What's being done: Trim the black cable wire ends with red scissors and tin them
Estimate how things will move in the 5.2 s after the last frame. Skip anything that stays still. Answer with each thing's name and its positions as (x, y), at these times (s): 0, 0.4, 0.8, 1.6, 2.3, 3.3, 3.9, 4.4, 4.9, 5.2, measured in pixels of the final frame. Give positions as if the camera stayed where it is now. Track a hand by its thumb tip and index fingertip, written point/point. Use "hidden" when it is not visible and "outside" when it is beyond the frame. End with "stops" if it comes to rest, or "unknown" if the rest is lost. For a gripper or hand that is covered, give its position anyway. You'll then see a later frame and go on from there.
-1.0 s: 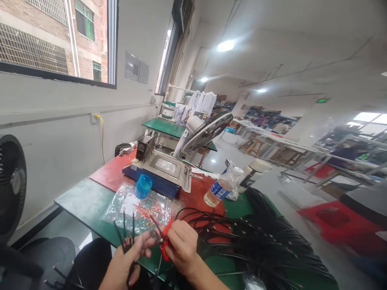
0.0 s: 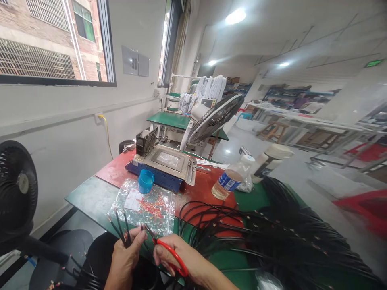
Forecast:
red-handled scissors: (166, 251) (166, 250) (167, 249) (166, 249) (192, 219) (300, 242) (163, 246) (164, 245) (165, 242) (168, 232)
small bunch of black cables: (124, 237) (126, 237) (125, 237) (127, 238) (129, 241) (125, 247) (120, 241) (127, 235) (129, 235) (134, 238)
right hand: (156, 245)/(158, 266) (157, 242)/(158, 267) (159, 239)/(158, 267) (160, 235)/(158, 268) (176, 214)/(176, 224) (295, 232)/(302, 247) (153, 247)/(167, 247) (155, 245)/(171, 247) (158, 241)/(174, 246) (158, 225)/(164, 243)

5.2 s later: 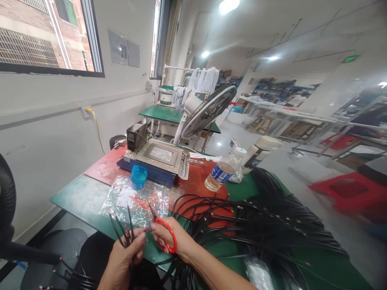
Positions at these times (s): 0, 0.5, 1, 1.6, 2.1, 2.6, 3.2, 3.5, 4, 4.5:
red-handled scissors: (161, 229) (159, 236) (161, 239) (161, 239) (160, 240) (159, 240) (160, 241) (160, 240) (161, 235) (161, 235)
small bunch of black cables: (126, 238) (130, 240) (131, 240) (132, 240) (131, 240) (131, 240) (133, 242) (132, 243) (129, 241) (128, 240)
left hand: (145, 231)/(147, 230) (148, 234)/(149, 245) (148, 236)/(150, 250) (148, 235)/(147, 256) (146, 234)/(149, 252) (145, 234)/(148, 252) (147, 237)/(148, 255) (148, 238)/(148, 255) (146, 235)/(146, 250) (145, 235)/(146, 248)
right hand: (150, 223)/(157, 241) (148, 240)/(156, 247) (148, 228)/(154, 248) (149, 225)/(155, 248) (150, 227)/(154, 251) (151, 226)/(153, 250) (150, 227)/(154, 249) (147, 230)/(153, 249) (150, 225)/(154, 245) (149, 225)/(154, 244)

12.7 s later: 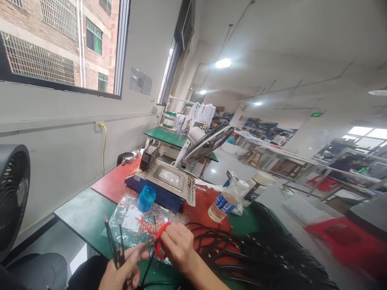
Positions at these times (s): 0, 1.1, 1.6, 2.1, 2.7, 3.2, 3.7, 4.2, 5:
red-handled scissors: (160, 238) (169, 268) (169, 267) (169, 267) (169, 268) (168, 269) (169, 269) (172, 271) (170, 269)
small bunch of black cables: (119, 257) (126, 256) (126, 257) (127, 256) (128, 255) (128, 256) (126, 255) (129, 257) (132, 257)
left hand: (140, 248)/(145, 249) (150, 248)/(147, 248) (151, 251)/(147, 247) (152, 253)/(148, 249) (152, 249)/(148, 250) (152, 252)/(147, 250) (149, 253)/(145, 250) stops
right hand: (160, 234)/(161, 239) (160, 258)/(159, 284) (161, 253)/(159, 286) (160, 253)/(158, 287) (160, 254)/(159, 288) (160, 254)/(158, 288) (160, 254)/outside (162, 256)/outside (163, 249)/(160, 286)

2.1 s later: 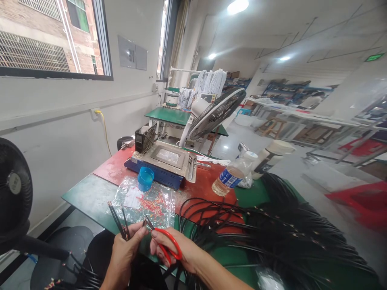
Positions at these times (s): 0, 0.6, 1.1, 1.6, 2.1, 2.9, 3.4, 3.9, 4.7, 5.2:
red-handled scissors: (162, 239) (162, 240) (162, 240) (162, 240) (165, 242) (163, 240) (178, 217) (173, 223) (170, 228) (170, 228)
small bunch of black cables: (124, 231) (124, 230) (124, 231) (124, 230) (127, 232) (128, 232) (130, 237) (137, 241) stops
left hand: (146, 227)/(145, 223) (146, 224)/(145, 225) (146, 227)/(144, 225) (145, 228)/(143, 225) (146, 230)/(144, 226) (146, 229)/(147, 229) (148, 234)/(146, 234) (158, 239)/(157, 241) (159, 241)/(158, 246) (161, 242)/(159, 247)
right hand: (152, 228)/(152, 255) (152, 228)/(153, 256) (152, 228)/(152, 256) (152, 229)/(153, 258) (154, 230)/(156, 258) (155, 224)/(155, 255) (170, 206)/(166, 228) (160, 225)/(159, 227) (159, 231)/(159, 235) (160, 233)/(156, 235)

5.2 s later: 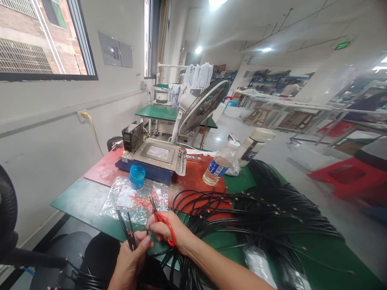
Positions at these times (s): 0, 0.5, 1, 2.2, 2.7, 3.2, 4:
red-handled scissors: (161, 222) (160, 223) (161, 224) (155, 236) (276, 207) (146, 251) (166, 218)
small bunch of black cables: (131, 239) (131, 239) (131, 242) (121, 239) (121, 239) (127, 243) (129, 232)
left hand: (152, 236)/(151, 242) (152, 235)/(151, 244) (151, 238)/(150, 236) (138, 228)/(141, 225) (137, 246)/(133, 220) (143, 264)/(140, 222) (147, 228)/(146, 239)
right hand: (151, 228)/(148, 230) (149, 230)/(148, 232) (150, 228)/(150, 230) (141, 235)/(149, 241) (270, 201)/(275, 211) (136, 251)/(141, 252) (154, 217)/(161, 228)

